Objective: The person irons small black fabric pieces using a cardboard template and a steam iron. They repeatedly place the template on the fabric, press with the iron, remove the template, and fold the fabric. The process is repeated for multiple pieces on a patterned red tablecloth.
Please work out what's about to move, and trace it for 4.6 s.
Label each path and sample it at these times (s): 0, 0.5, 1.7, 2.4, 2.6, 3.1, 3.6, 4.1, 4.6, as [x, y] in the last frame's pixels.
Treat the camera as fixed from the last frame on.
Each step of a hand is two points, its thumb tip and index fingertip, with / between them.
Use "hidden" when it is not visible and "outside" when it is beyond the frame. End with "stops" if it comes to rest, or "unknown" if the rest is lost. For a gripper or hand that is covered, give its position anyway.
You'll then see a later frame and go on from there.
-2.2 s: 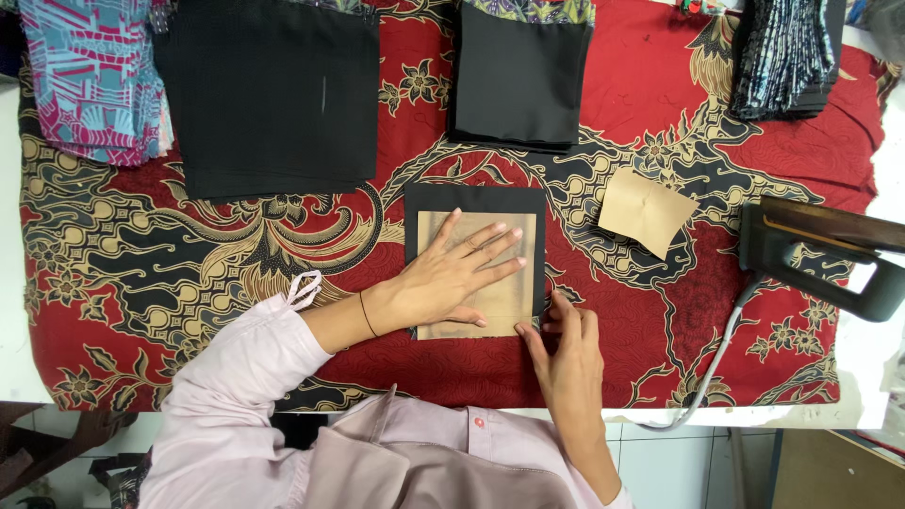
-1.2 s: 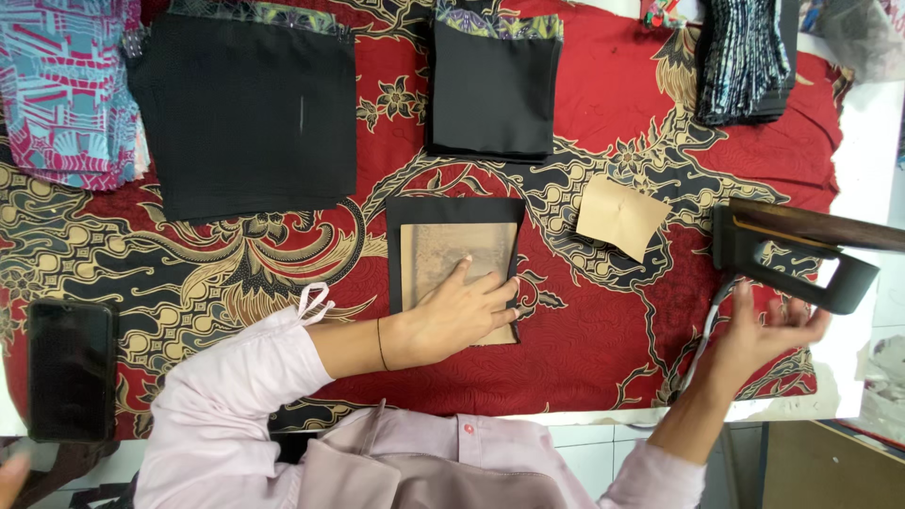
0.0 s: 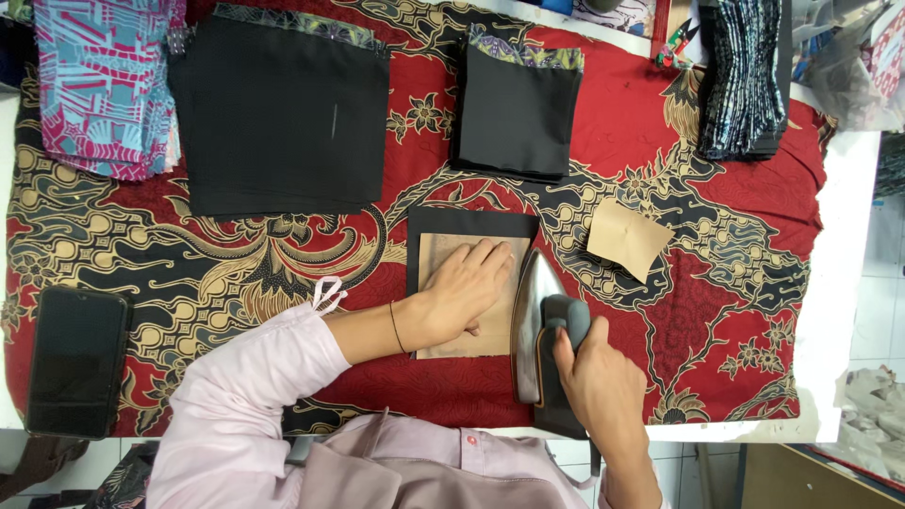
steam iron: [554, 346] [549, 298] [772, 279] stops
small tan cardboard piece: [628, 239] [628, 239] [628, 239] [537, 279] [533, 248] [631, 220] [634, 238] stops
left hand: [467, 327]/[503, 257] [468, 326]/[495, 259] [467, 328]/[523, 262] [469, 331]/[532, 245] [468, 332]/[532, 241] [437, 314]/[468, 225] [383, 295]/[406, 267] [400, 340]/[402, 297] [414, 340]/[421, 278]
right hand: [560, 332]/[593, 342] [552, 285]/[586, 291] [665, 311]/[690, 293] [553, 295]/[523, 266] [544, 265]/[514, 240] [628, 255]/[626, 209] [446, 333]/[442, 282] stops

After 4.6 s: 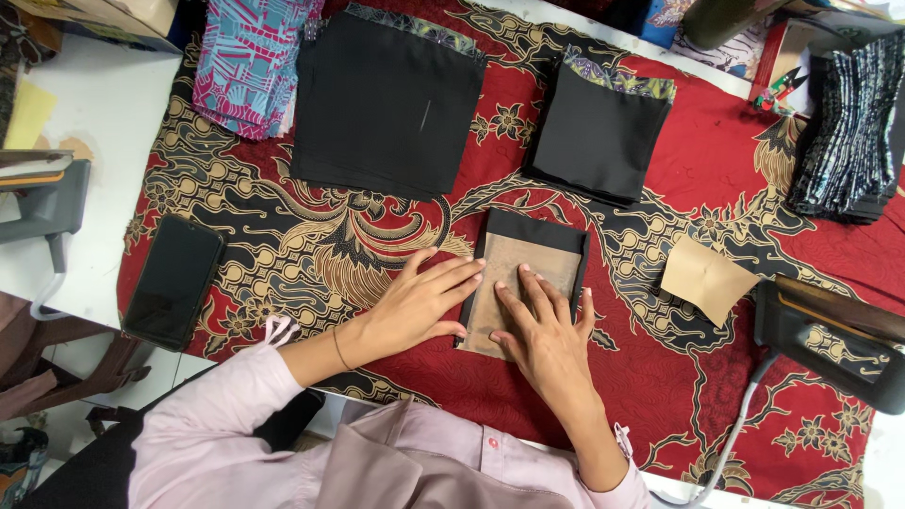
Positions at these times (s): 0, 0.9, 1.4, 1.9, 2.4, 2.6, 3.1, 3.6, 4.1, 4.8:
steam iron: [834, 339] [772, 351] [494, 399] [491, 385] [487, 348] [490, 343] [495, 318] [495, 299] [507, 270] [872, 365]
small black fabric piece: [536, 232] [532, 231] [521, 234] [519, 235] [519, 238] [526, 239] [533, 241] [511, 242] stops
left hand: [460, 336]/[478, 278] [461, 332]/[493, 268] [458, 329]/[494, 264] [463, 294]/[494, 278] [470, 265]/[491, 272] [490, 253]/[489, 259] [489, 246]/[483, 254] [520, 217]/[515, 214] [452, 325]/[458, 315] [485, 330]/[493, 316]
right hand: [492, 336]/[499, 283] [797, 373]/[793, 378] [493, 414]/[530, 399] [489, 396]/[525, 388] [485, 350]/[521, 357] [487, 345]/[524, 355] [492, 317]/[528, 328] [493, 293]/[528, 306] [506, 252]/[544, 266] [877, 392]/[894, 383]

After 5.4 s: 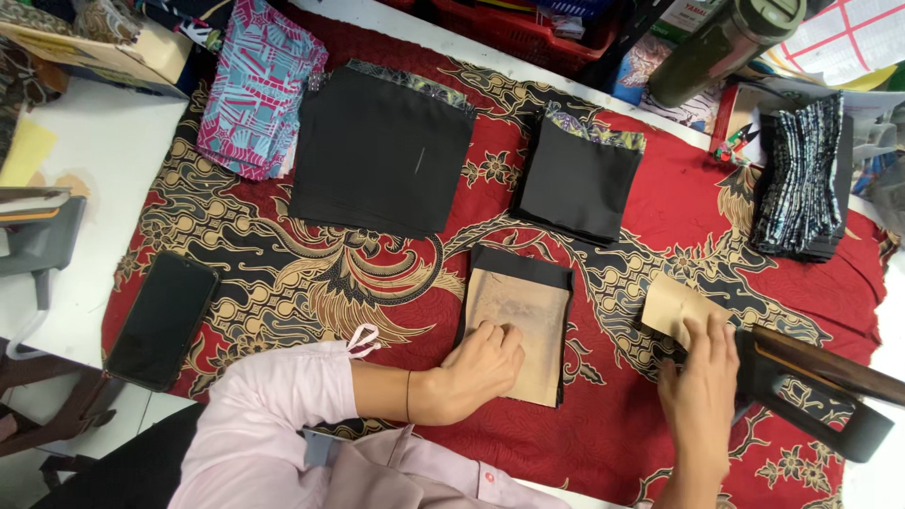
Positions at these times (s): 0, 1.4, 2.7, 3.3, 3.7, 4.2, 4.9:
steam iron: [813, 385] [813, 385] [813, 385] [813, 385] [813, 385] [768, 360] [626, 348]
small tan cardboard piece: [682, 311] [554, 277] [717, 283] stops
small black fabric piece: [522, 266] [522, 266] [543, 260] [545, 283] [534, 287] [529, 286] [525, 285]
left hand: [488, 368]/[498, 344] [523, 366]/[525, 347] [553, 336]/[557, 323] [545, 341]/[560, 316] [546, 345]/[565, 317] [543, 352]/[562, 320] [498, 331]/[502, 326]
right hand: [673, 360]/[688, 322] [582, 311]/[550, 279] [583, 290]/[590, 280] [581, 314]/[596, 291] [684, 367]/[720, 371] [769, 376]/[794, 376] [603, 331]/[667, 311]

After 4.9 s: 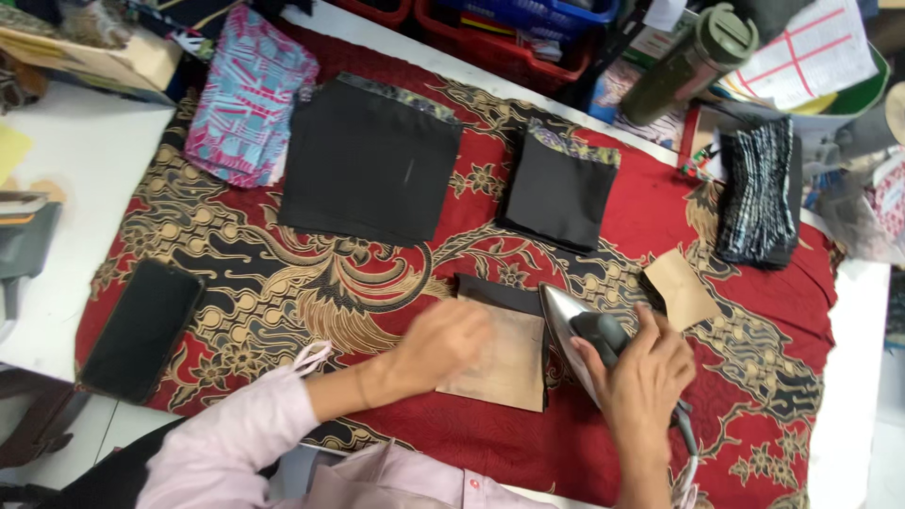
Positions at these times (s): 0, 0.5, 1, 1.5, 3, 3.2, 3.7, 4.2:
small black fabric piece: [499, 296] [476, 288] [465, 285] [467, 283] [467, 283] [466, 283] [463, 286] [461, 290]
left hand: [475, 342]/[479, 337] [447, 314]/[446, 286] [447, 316]/[452, 293] [450, 318]/[460, 297] [451, 322]/[456, 291] [451, 323]/[457, 292] [452, 323]/[457, 291] [450, 322]/[451, 298]
right hand: [574, 336]/[631, 313] [481, 318]/[468, 289] [478, 284]/[476, 270] [476, 274]/[477, 270] [473, 277]/[472, 271] [469, 276]/[470, 272] [466, 281]/[467, 272] [466, 289]/[465, 281]

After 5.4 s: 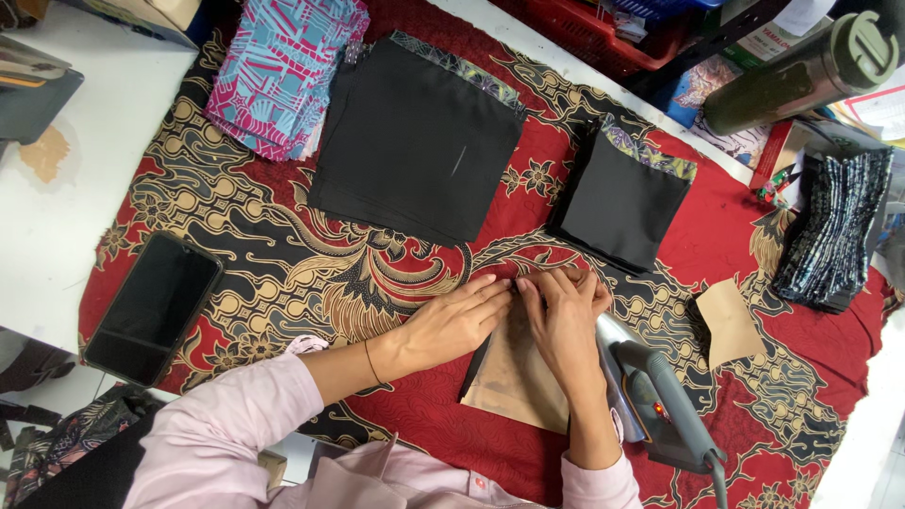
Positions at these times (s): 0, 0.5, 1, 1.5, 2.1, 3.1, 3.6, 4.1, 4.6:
steam iron: [651, 392] [651, 392] [651, 392] [651, 392] [651, 392] [651, 392] [627, 373] [577, 313] [573, 305]
small black fabric piece: [513, 287] [507, 287] [505, 287] [500, 292] [501, 290] [543, 305] [534, 309] [506, 298] [496, 334]
left hand: [484, 321]/[504, 299] [490, 320]/[500, 294] [487, 325]/[494, 292] [488, 323]/[491, 305] [485, 323]/[490, 302] [483, 329]/[498, 282] [484, 333]/[493, 301] [482, 333]/[491, 306] [478, 336]/[489, 316]
right hand: [523, 285]/[527, 283] [517, 287]/[524, 280] [515, 291]/[521, 281] [510, 306]/[510, 287] [510, 306]/[510, 286] [494, 331]/[496, 301] [615, 357]/[669, 369] [546, 313]/[597, 309] [539, 306]/[584, 295]

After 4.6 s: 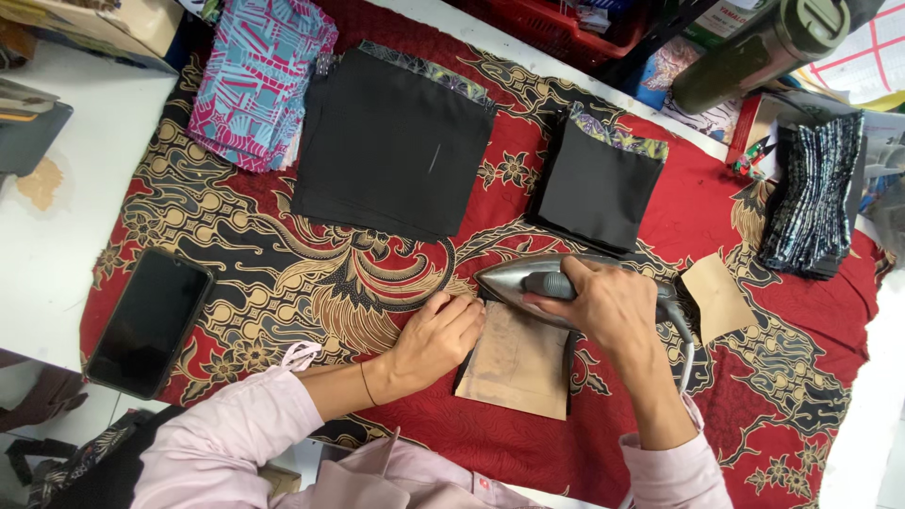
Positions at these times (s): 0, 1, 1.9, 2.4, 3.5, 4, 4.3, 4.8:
steam iron: [559, 290] [552, 286] [554, 293] [552, 297] [861, 402] stops
small tan cardboard piece: [717, 298] [717, 298] [717, 298] [717, 298] [717, 298] [640, 279] [545, 300] [541, 313]
left hand: [472, 329]/[481, 309] [480, 372]/[489, 332] [495, 392]/[514, 353] [493, 392]/[509, 355] [507, 390]/[512, 376] [507, 395]/[514, 372] [506, 398]/[507, 372] [508, 402]/[506, 372]
right hand: [529, 295]/[572, 280] [516, 302]/[553, 277] [517, 313]/[543, 276] [512, 320]/[532, 282] [742, 393]/[756, 402] [657, 321]/[656, 276] [530, 331]/[530, 280] [553, 334]/[531, 296]

